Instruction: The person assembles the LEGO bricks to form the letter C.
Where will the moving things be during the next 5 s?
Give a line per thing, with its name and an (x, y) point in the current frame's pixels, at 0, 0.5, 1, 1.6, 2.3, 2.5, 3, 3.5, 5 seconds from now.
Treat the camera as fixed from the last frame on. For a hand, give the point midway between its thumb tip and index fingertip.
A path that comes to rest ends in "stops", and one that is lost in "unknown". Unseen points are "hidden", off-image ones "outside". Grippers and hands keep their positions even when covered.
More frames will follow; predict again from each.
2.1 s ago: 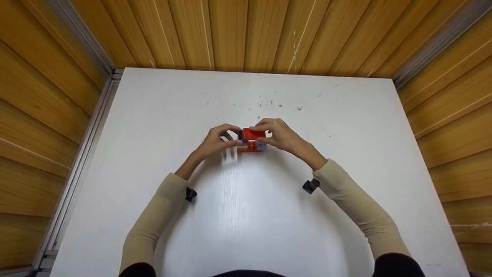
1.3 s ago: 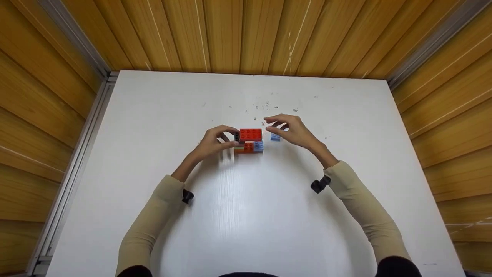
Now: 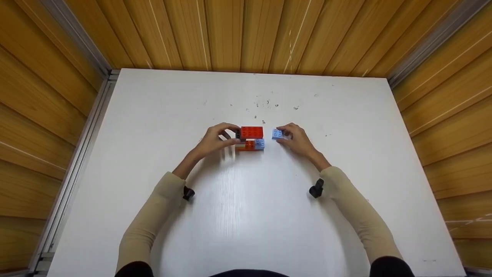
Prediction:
light blue square brick: (277, 134) (279, 135) (270, 136) (265, 136) stops
multicolored brick assembly with orange base: (249, 145) (249, 145) (249, 145) (249, 145) (249, 145) (249, 145) (249, 145) (249, 145) (249, 157)
left hand: (243, 138) (252, 134) (257, 134) (256, 135) (256, 135) (256, 135) (256, 135) (255, 136) (245, 146)
right hand: (281, 137) (284, 138) (274, 139) (268, 140) (266, 138) (266, 139) (266, 138) (267, 138) (266, 148)

